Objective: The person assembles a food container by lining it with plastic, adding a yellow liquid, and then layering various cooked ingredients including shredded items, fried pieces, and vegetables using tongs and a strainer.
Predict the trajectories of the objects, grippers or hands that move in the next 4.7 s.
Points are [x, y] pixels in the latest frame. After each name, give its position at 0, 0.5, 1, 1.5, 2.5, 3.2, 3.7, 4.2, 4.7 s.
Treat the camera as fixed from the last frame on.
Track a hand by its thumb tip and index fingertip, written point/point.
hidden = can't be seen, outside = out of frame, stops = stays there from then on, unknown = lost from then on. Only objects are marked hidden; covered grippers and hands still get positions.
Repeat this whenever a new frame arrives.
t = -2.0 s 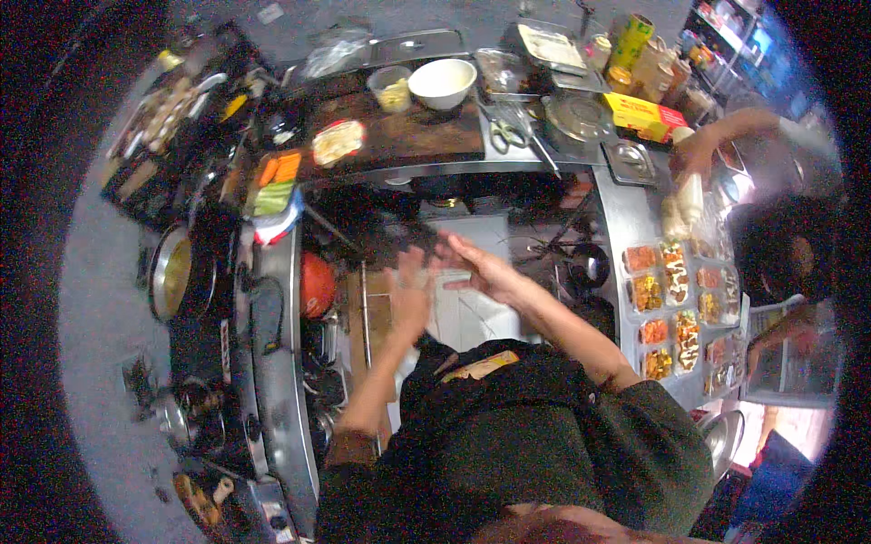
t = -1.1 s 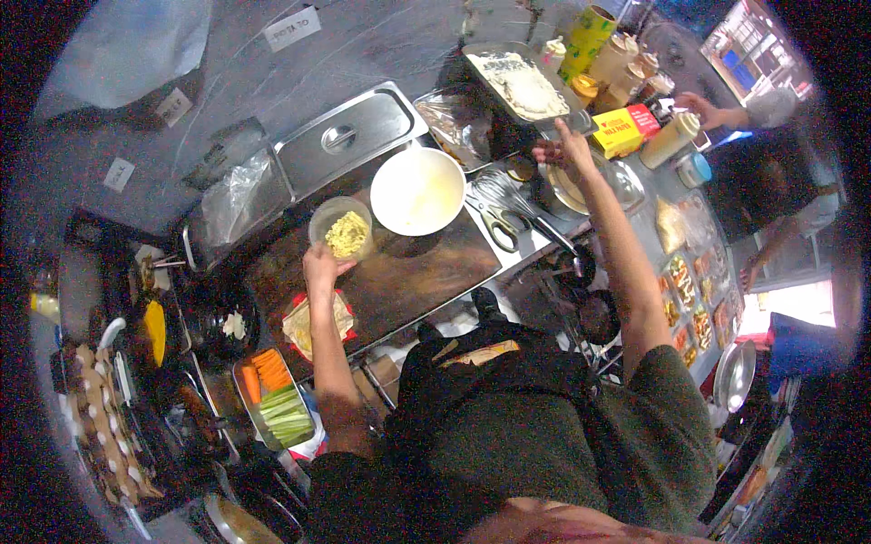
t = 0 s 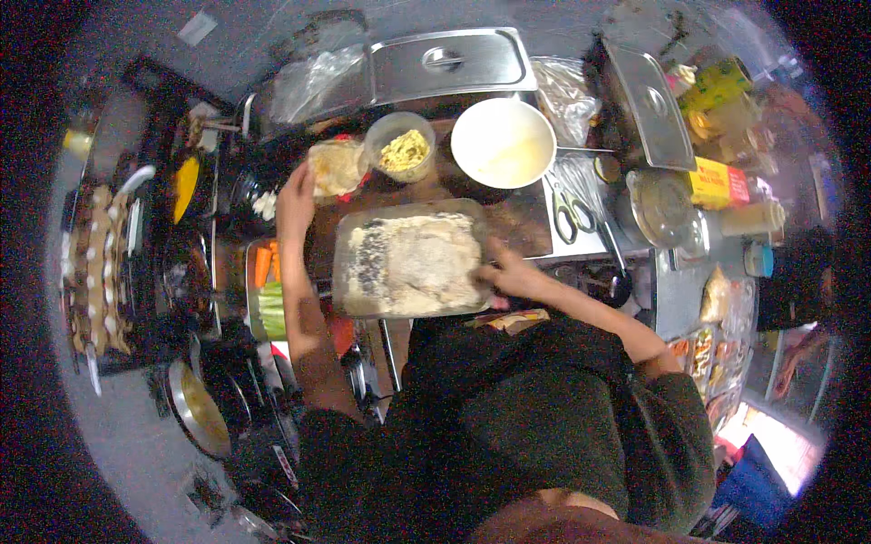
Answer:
clear plastic tub of yellow food: [401, 147] [396, 144] [375, 183] [382, 212] [404, 248] [397, 265] [393, 265] [387, 265] [589, 183]
metal tray of flour: [412, 258] [399, 241] [429, 244] stops
steel pan lid: [651, 103] [651, 103] [651, 103] [640, 105] [460, 72] stops
long metal tongs: hidden hidden hidden hidden hidden [201, 271] [175, 288] [615, 70] [760, 175]
left hand: [317, 175]/[311, 162] [376, 150]/[377, 148] [344, 200]/[339, 186] [352, 230]/[355, 218] [374, 253]/[376, 239] [377, 276]/[372, 255] [350, 306]/[354, 287] [333, 264]/[345, 247] [538, 163]/[525, 151]
right hand: [480, 268]/[482, 238] [454, 249]/[459, 220] [642, 124]/[645, 117] [643, 99]/[648, 93] [426, 67]/[423, 53] [197, 245]/[210, 223] [205, 335]/[207, 309] [679, 179]/[673, 123] [771, 220]/[777, 203]

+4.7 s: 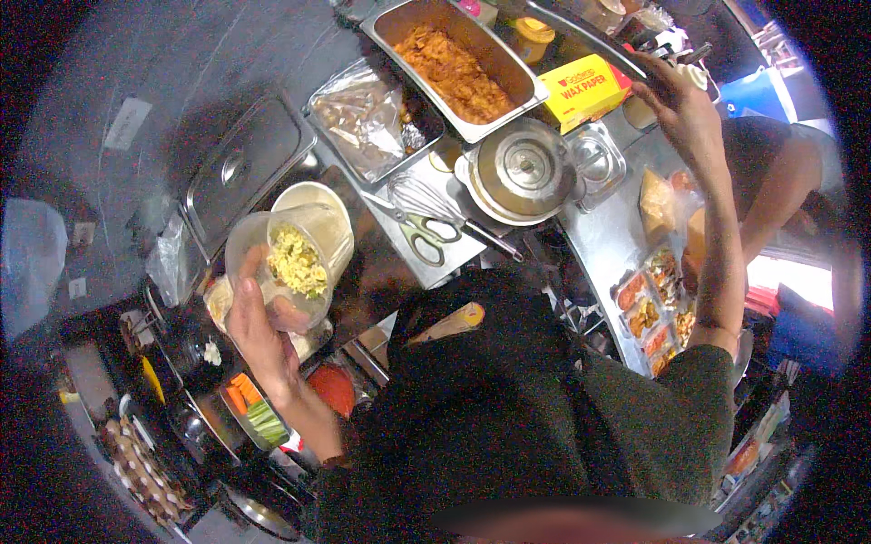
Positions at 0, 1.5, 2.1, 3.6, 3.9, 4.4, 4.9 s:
clear plastic tub of yellow food: [282, 269] [406, 140] [414, 145] stops
long metal tongs: [592, 38] [528, 40] [515, 83] [478, 48] [506, 36] [465, 29] [509, 29]
left hand: [248, 278]/[258, 252] [373, 140]/[385, 144] [380, 149]/[387, 147] [382, 159]/[389, 156] [378, 152]/[386, 154] stops
right hand: [637, 85]/[639, 57] [623, 69]/[604, 43] [631, 103]/[604, 67] [522, 47]/[517, 40] [545, 47]/[540, 33] [507, 26]/[507, 28] [558, 40]/[548, 23]

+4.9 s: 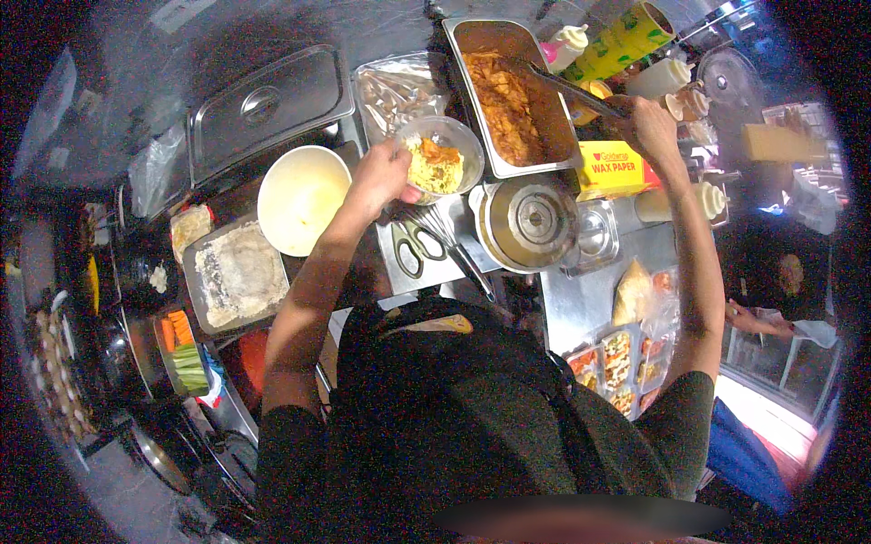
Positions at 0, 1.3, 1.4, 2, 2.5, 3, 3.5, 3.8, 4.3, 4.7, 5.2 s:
clear plastic tub of yellow food: [438, 159] [436, 156] [439, 156] [442, 162] [370, 190] [164, 321] [186, 299] [195, 287] [270, 250] [508, 128] [545, 119]
steel pan lid: [267, 109] [267, 109] [267, 109] [267, 109] [267, 109] [267, 109] [269, 109] [293, 89] [500, 95] [506, 82] [506, 82]
long metal tongs: [574, 91] [584, 85] [590, 88] [566, 161] [576, 113] [361, 107] [218, 128] [242, 78] [478, 31] [595, 55] [655, 143]
left hand: [405, 151]/[408, 151] [405, 149]/[409, 153] [408, 147]/[411, 151] [412, 156]/[414, 159] [314, 199]/[332, 177] [147, 341]/[156, 331] [166, 313]/[176, 299] [173, 302]/[179, 284] [229, 253]/[240, 229] [473, 110]/[477, 114] [420, 102]/[405, 100]
right hand: [613, 121]/[611, 102] [636, 118]/[628, 96] [667, 136]/[659, 111] [660, 214]/[648, 177] [619, 201]/[614, 188] [421, 159]/[418, 126] [279, 105]/[254, 87] [301, 86]/[299, 60] [522, 82]/[527, 65] [585, 112]/[605, 99] [649, 243]/[659, 220]

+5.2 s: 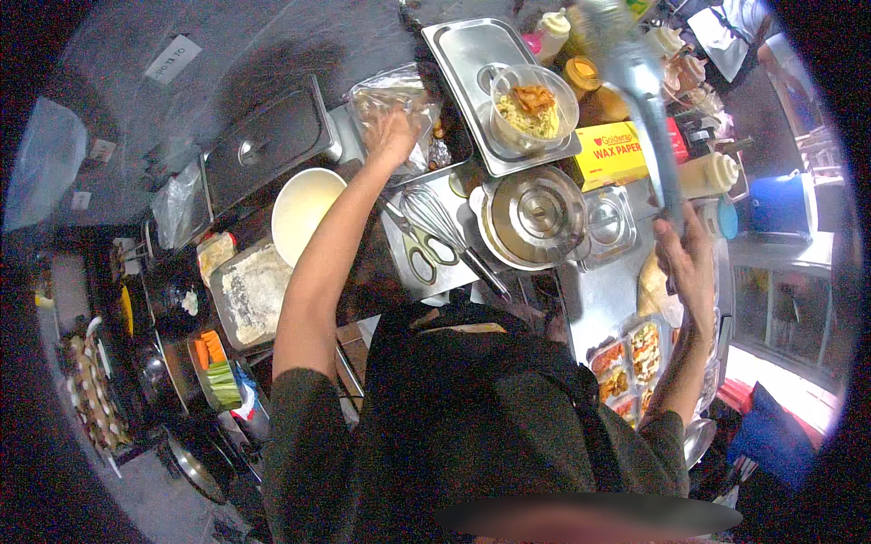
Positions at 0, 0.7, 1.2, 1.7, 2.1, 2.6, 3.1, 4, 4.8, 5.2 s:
long metal tongs: [645, 116] [445, 165] [445, 163] [444, 150] [445, 156] [544, 142] [610, 128] [463, 164] [506, 145] [585, 138]
clear plastic cover sheet: [392, 109] [389, 88] [381, 65] [379, 87] [386, 84] [387, 89] [388, 92] [390, 88] [395, 102] [398, 112]
left hand: [412, 112]/[400, 112] [391, 60]/[395, 58] [378, 54]/[394, 36] [379, 58]/[393, 40] [375, 61]/[387, 43] [376, 61]/[389, 44] [379, 66]/[391, 46] [385, 63]/[398, 42] [412, 86]/[421, 56] [451, 125]/[455, 105]
right hand: [652, 224]/[662, 198] [503, 188]/[507, 174] [504, 186]/[500, 170] [487, 166]/[488, 156] [496, 182]/[497, 172] [630, 238]/[626, 190] [685, 212]/[684, 172] [531, 202]/[531, 185] [584, 229]/[581, 184] [646, 228]/[651, 192]

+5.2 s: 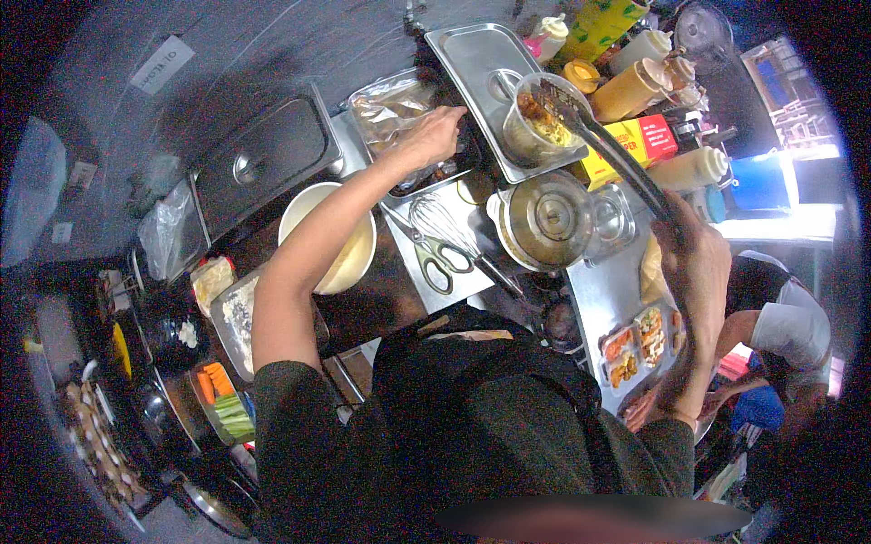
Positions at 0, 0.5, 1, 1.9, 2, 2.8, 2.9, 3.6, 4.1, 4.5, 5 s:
long metal tongs: [608, 147] [630, 152] [619, 122] [385, 101] [381, 104] [317, 115] [310, 114] [361, 126] [346, 121] [324, 131] [352, 104]
clear plastic cover sheet: [401, 120] [409, 135] stops
steel pan lid: [256, 166] [256, 166] [261, 161] [247, 141] [251, 134] [250, 129] [248, 129] [245, 137] [244, 135] stops
left hand: [459, 132]/[461, 112] [318, 179]/[329, 166] [240, 184]/[238, 169] [238, 150]/[239, 135] [237, 148]/[239, 134] [235, 147]/[233, 132] stops
right hand: [666, 228]/[668, 196] [703, 206]/[697, 173] [708, 154]/[701, 135] [502, 104]/[479, 69] [464, 102]/[443, 73] [378, 96]/[377, 86] [373, 93]/[375, 85] [423, 139]/[414, 107] [411, 124]/[398, 103] [369, 109]/[368, 97] [412, 106]/[400, 85]

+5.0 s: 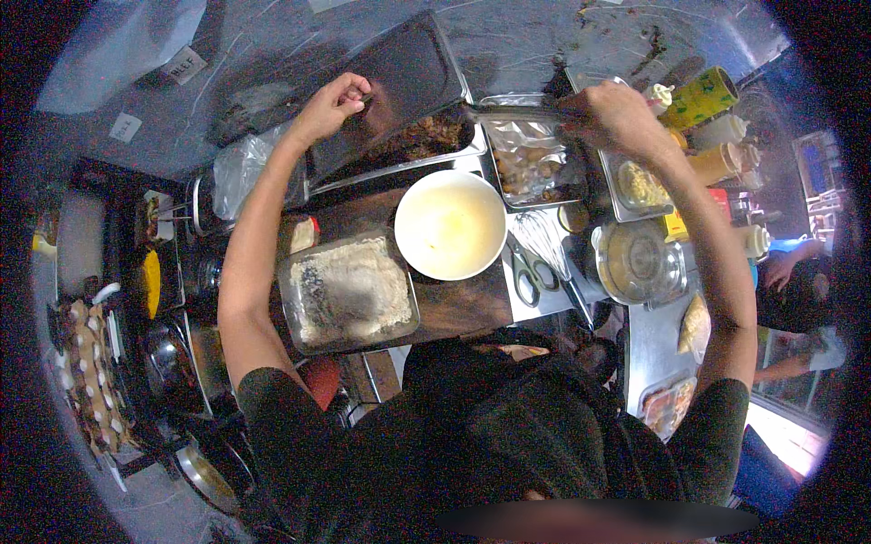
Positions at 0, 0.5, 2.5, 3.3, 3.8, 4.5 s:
long metal tongs: [520, 109] [525, 133] [482, 117] [552, 134] [740, 195] [698, 192]
steel pan lid: [381, 95] [376, 96] [383, 98] [386, 99] [389, 128] [379, 129]
left hand: [359, 107]/[363, 93] [359, 107]/[362, 92] [364, 108]/[369, 95] [364, 107]/[368, 93] [374, 132]/[382, 119] [360, 179]/[366, 163]
right hand: [576, 131]/[566, 109] [593, 170]/[584, 144] [542, 109]/[538, 99] [632, 157]/[618, 143] [791, 263]/[786, 237] [773, 231]/[770, 215]

